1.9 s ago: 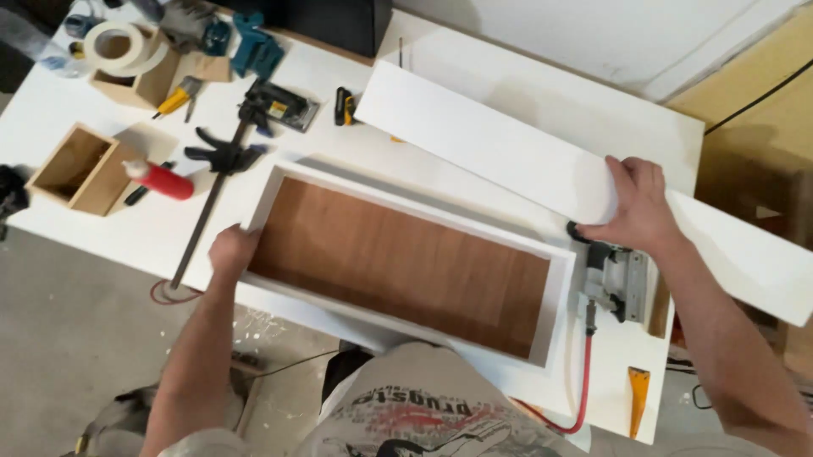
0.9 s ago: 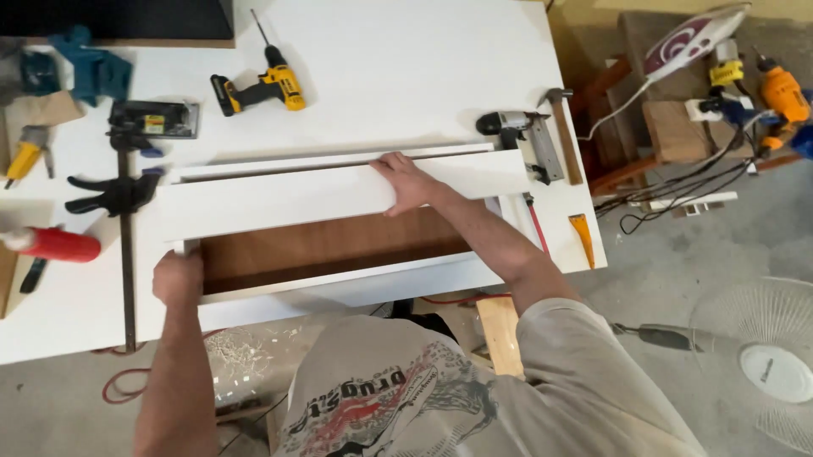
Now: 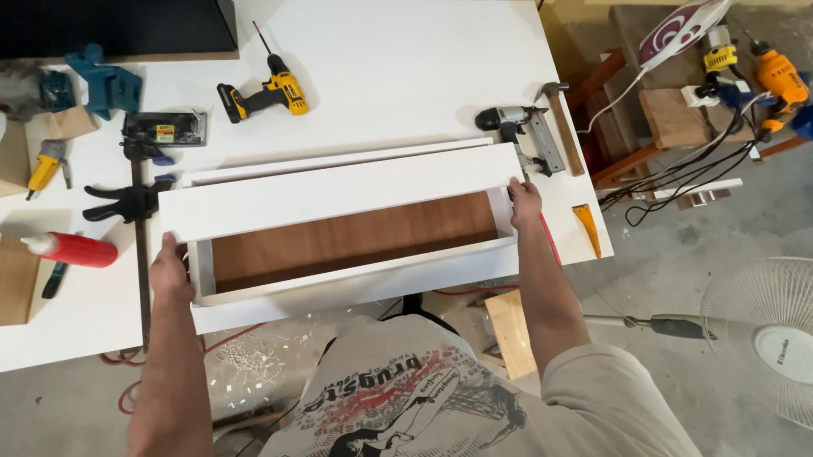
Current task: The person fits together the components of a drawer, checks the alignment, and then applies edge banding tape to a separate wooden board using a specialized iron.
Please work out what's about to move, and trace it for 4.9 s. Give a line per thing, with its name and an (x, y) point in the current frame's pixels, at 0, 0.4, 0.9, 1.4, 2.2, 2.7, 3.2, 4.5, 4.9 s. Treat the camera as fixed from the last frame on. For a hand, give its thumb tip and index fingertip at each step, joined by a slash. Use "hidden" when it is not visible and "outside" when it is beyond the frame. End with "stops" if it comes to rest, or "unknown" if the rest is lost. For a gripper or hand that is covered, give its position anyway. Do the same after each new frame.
white drawer box with brown bottom: (353, 235) (355, 230) (374, 183) (417, 59) (417, 53) (429, 39) stops
white drawer front panel: (343, 192) (344, 195) (363, 144) (410, 17) (413, 17) outside stops
left hand: (164, 235)/(187, 244) (212, 258)/(195, 255) (202, 216)/(194, 224) (274, 71)/(260, 73) (292, 60)/(280, 63) (338, 110)/(323, 97) (441, 244)/(433, 212) (429, 335)/(424, 346) (418, 367)/(413, 375)
right hand: (512, 176)/(521, 180) (492, 207)/(499, 203) (527, 160)/(534, 170) (546, 48)/(551, 45) (531, 51)/(536, 50) (516, 84)/(517, 83) (433, 198)/(388, 217) (471, 330)/(475, 330) (460, 330)/(461, 331)

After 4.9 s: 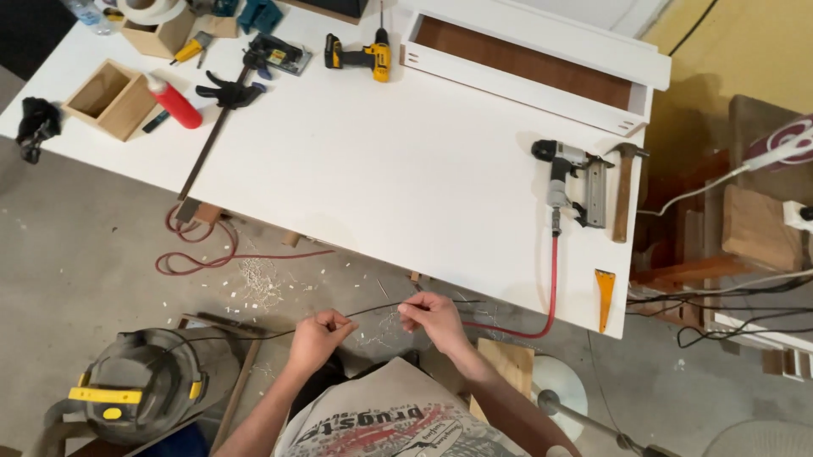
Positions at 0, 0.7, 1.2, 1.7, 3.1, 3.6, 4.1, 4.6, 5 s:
left hand: (353, 325)/(346, 329) (266, 284)/(264, 283) (261, 291)/(254, 298) (238, 301)/(242, 308) outside outside outside outside outside

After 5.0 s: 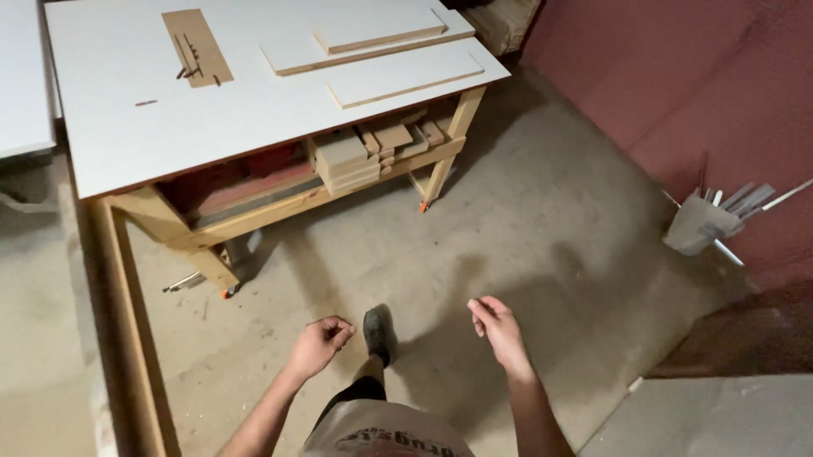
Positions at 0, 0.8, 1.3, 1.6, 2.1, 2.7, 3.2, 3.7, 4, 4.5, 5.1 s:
short white board: (379, 24) (379, 24) (386, 24) (409, 9) (423, 32) (433, 5) stops
long wide white board: (362, 49) (362, 49) (362, 49) (362, 49) (362, 49) (374, 55) (373, 67) (382, 18) (386, 7) (385, 4) (403, 57)
left hand: (353, 327)/(348, 338) (334, 60)/(322, 65) (325, 45)/(314, 50) (343, 40)/(328, 48) (359, 86)/(344, 95) (273, 73)/(259, 79) (267, 84)/(262, 97) (263, 18)/(260, 42) (259, 11)/(255, 36) (250, 11)/(257, 39) (296, 76)/(282, 110)
right hand: (471, 304)/(474, 316) (452, 44)/(453, 47) (429, 30)/(432, 29) (449, 36)/(452, 33) (465, 71)/(468, 68) (473, 33)/(479, 34) (465, 37)/(471, 45) outside outside outside (487, 29)/(496, 49)

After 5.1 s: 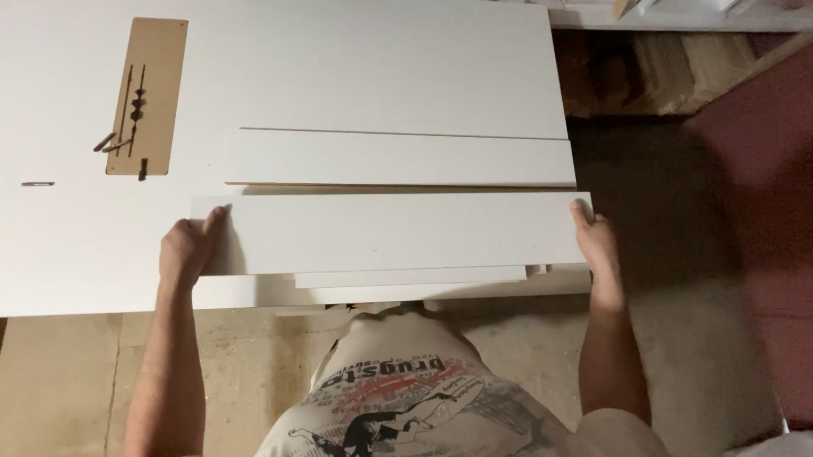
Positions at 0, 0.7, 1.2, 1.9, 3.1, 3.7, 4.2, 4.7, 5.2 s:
long wide white board: (394, 231) (416, 233) (416, 233) (416, 233) hidden hidden hidden hidden hidden
long narrow white board: (401, 159) (406, 157) (429, 121) (249, 367) outside outside outside outside outside
left hand: (223, 209)/(201, 239) (254, 149)/(225, 157) (207, 132)/(192, 127) outside outside outside outside outside outside
right hand: (575, 205)/(581, 227) (549, 158)/(567, 172) (584, 114)/(591, 123) (337, 132)/(334, 117) outside outside outside outside unknown

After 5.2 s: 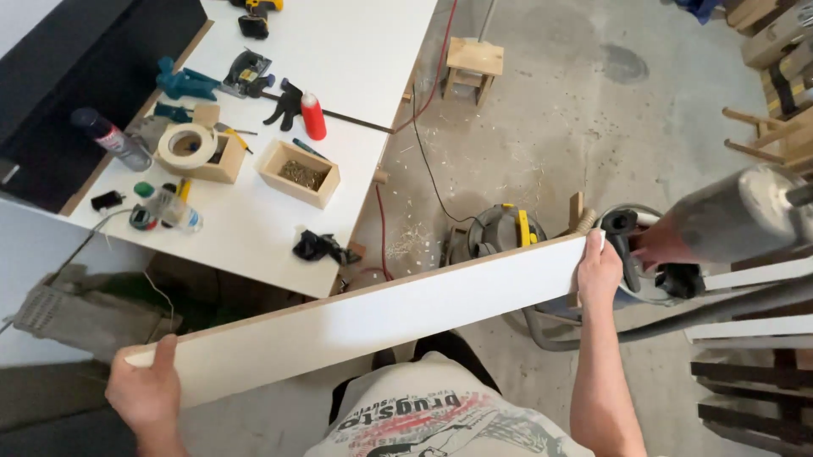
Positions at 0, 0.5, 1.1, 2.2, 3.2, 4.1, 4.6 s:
long narrow white board: (368, 320) (399, 142) (407, 14) outside outside stops
roll of white edge banding tape: (187, 145) (187, 145) (187, 145) (187, 145) (187, 145) (200, 163) (248, 5)
left hand: (168, 337)/(154, 356) (237, 160)/(214, 174) (284, 58)/(278, 77) (360, 64)/(348, 74) (345, 81)/(322, 81) (231, 181)/(202, 181) (267, 27)/(264, 44)
right hand: (598, 233)/(587, 256) (579, 73)/(565, 96) outside outside outside (416, 10)/(422, 13) outside

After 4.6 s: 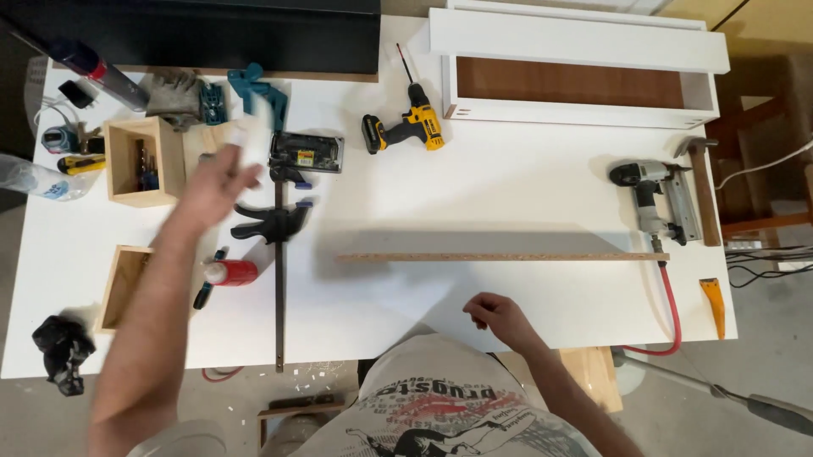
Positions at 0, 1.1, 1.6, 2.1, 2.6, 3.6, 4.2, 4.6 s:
roll of white edge banding tape: (257, 137) (487, 287) (354, 278) (320, 286) (320, 269) (267, 239) (318, 225) (116, 145)
strip of white edge banding tape: hidden (555, 265) (501, 256) (504, 254) (503, 250) (547, 240) (604, 188) (652, 145)
left hand: (258, 168)/(244, 171) (439, 278)/(432, 276) (352, 259)/(336, 269) (329, 256)/(318, 262) (318, 252)/(314, 259) (278, 210)/(261, 209) (276, 195)/(288, 204) (154, 152)/(136, 129)
right hand: (468, 304)/(468, 313) (675, 256)/(676, 262) (656, 254)/(657, 255) (661, 253)/(662, 254) (663, 252)/(664, 253) (765, 260)/(770, 258) unknown

